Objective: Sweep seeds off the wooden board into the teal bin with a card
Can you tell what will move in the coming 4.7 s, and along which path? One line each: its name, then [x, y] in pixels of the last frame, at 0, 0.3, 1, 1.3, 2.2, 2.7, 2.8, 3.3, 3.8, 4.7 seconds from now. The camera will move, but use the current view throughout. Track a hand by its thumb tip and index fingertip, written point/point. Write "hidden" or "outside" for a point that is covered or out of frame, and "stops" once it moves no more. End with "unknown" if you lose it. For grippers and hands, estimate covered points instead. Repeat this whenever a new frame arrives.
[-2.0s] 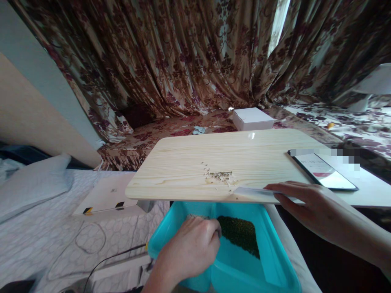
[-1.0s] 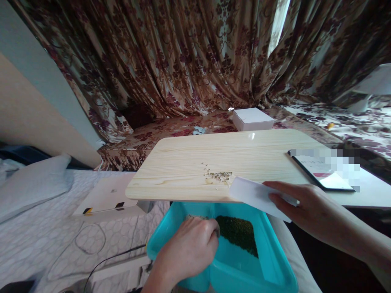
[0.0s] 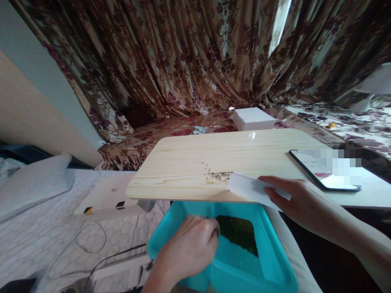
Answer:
white card: [257, 191] [253, 191] [254, 188] [251, 184] [247, 187] [257, 200] [269, 189] [252, 186] [244, 191] [246, 173]
teal divided bin: [220, 254] [220, 254] [219, 254] [219, 254] [219, 254] [223, 255] [228, 256] [253, 259] [252, 258] [228, 255]
left hand: [213, 231]/[219, 240] [213, 232]/[220, 241] [213, 231]/[218, 240] [213, 232]/[218, 241] [213, 232]/[218, 242] [216, 234]/[221, 242] [221, 238]/[224, 246] [249, 251]/[249, 252] [249, 252]/[249, 254] [221, 238]/[226, 245]
right hand: [266, 186]/[253, 181] [262, 186]/[250, 184] [264, 184]/[251, 180] [261, 180]/[248, 176] [259, 184]/[245, 180] [277, 202]/[258, 198] [282, 189]/[264, 184] [264, 187]/[248, 181] [261, 191]/[242, 188] [260, 170]/[247, 169]

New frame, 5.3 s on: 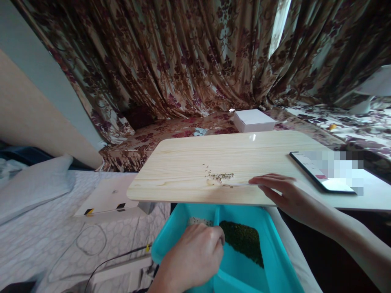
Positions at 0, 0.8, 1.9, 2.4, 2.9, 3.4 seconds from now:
white card: [246, 184] [253, 190] [257, 197] [248, 201] [245, 193] [246, 191]
teal divided bin: [224, 257] [221, 257] [219, 256] [217, 255] stops
left hand: [217, 239]/[223, 247] [214, 236]/[220, 247] [212, 233]/[219, 244] [209, 233]/[217, 243] stops
right hand: [261, 183]/[247, 183] [272, 188]/[257, 188] [272, 193]/[258, 194] [264, 197]/[249, 196] [262, 193]/[246, 191] [261, 190]/[244, 186]

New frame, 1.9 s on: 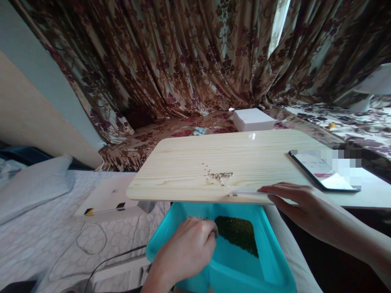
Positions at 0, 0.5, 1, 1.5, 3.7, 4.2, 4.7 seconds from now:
white card: [255, 195] [247, 199] [244, 192] [244, 189] [248, 173] [244, 171] [242, 177]
teal divided bin: [218, 254] [216, 253] [214, 253] [215, 253] hidden [223, 244] [226, 247]
right hand: [270, 192]/[256, 192] [262, 195]/[247, 195] [260, 191]/[245, 189] [259, 188]/[243, 185] [250, 158]/[248, 161] [253, 169]/[243, 167] [254, 176]/[241, 173]

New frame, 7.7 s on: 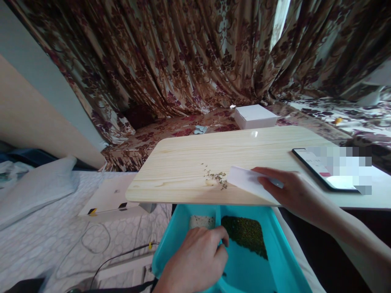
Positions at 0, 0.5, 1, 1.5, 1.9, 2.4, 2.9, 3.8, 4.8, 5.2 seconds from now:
white card: [254, 183] [251, 185] [256, 193] [250, 194] [244, 197] [251, 188] [245, 185] [249, 192] [240, 191] [245, 194]
teal divided bin: [225, 256] [224, 256] [222, 257] [217, 256] [215, 255] [223, 257] [221, 257] [218, 257] [206, 254] [205, 255]
left hand: [222, 244]/[229, 246] [220, 244]/[228, 246] [218, 243]/[226, 246] [214, 243]/[221, 246] [211, 244]/[219, 246] [219, 246]/[227, 248] [217, 246]/[226, 247] [214, 244]/[222, 247] [204, 240]/[212, 242] [202, 240]/[211, 242]
right hand: [260, 177]/[248, 172] [261, 181]/[248, 177] [267, 188]/[253, 184] [260, 189]/[247, 185] [254, 193]/[240, 190] [259, 182]/[247, 176] [253, 179]/[240, 175] [257, 186]/[243, 180] [248, 184]/[235, 180] [251, 190]/[239, 184]

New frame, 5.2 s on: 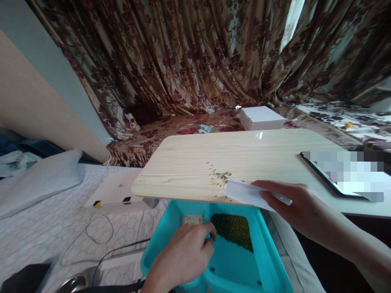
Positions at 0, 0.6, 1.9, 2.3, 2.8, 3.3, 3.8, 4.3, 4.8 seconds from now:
white card: [254, 195] [245, 193] [254, 190] [252, 196] [244, 194] [234, 209] [237, 185] [237, 189] [229, 194]
teal divided bin: [211, 251] [206, 251] [249, 257] [259, 259] [257, 259] [249, 258] [212, 252] [196, 248] [191, 249]
left hand: [209, 237]/[217, 240] [204, 237]/[213, 240] [247, 249]/[251, 251] [259, 254]/[258, 254] [256, 255]/[256, 255] [246, 252]/[247, 254] [209, 240]/[218, 244] [195, 236]/[203, 241] [189, 236]/[197, 240]
right hand: [261, 190]/[248, 184] [253, 191]/[239, 185] [264, 188]/[250, 182] [264, 194]/[248, 189] [256, 193]/[240, 189] [249, 210]/[234, 213] [250, 183]/[235, 179] [251, 187]/[236, 184] [242, 192]/[227, 190]

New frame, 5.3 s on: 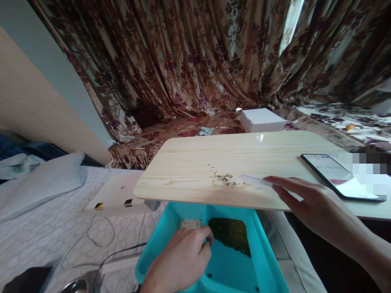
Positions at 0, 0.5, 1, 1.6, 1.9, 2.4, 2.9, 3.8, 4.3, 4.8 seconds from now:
white card: [263, 185] [271, 190] [268, 189] [269, 198] [270, 199] [267, 210] [264, 185] [263, 189] [264, 191] [258, 191]
teal divided bin: [209, 255] [227, 257] [228, 257] [227, 258] stops
left hand: [206, 242]/[214, 247] [224, 242]/[231, 247] [223, 242]/[231, 247] [223, 242]/[231, 247] [223, 241]/[231, 246] [220, 241]/[229, 245] stops
right hand: [277, 186]/[262, 181] [285, 190]/[268, 185] [284, 188]/[267, 184] [284, 194]/[267, 191] [285, 198]/[268, 194] [279, 206]/[262, 199] [273, 181]/[260, 176] [275, 184]/[260, 181] [278, 188]/[262, 185] [271, 189]/[256, 184]

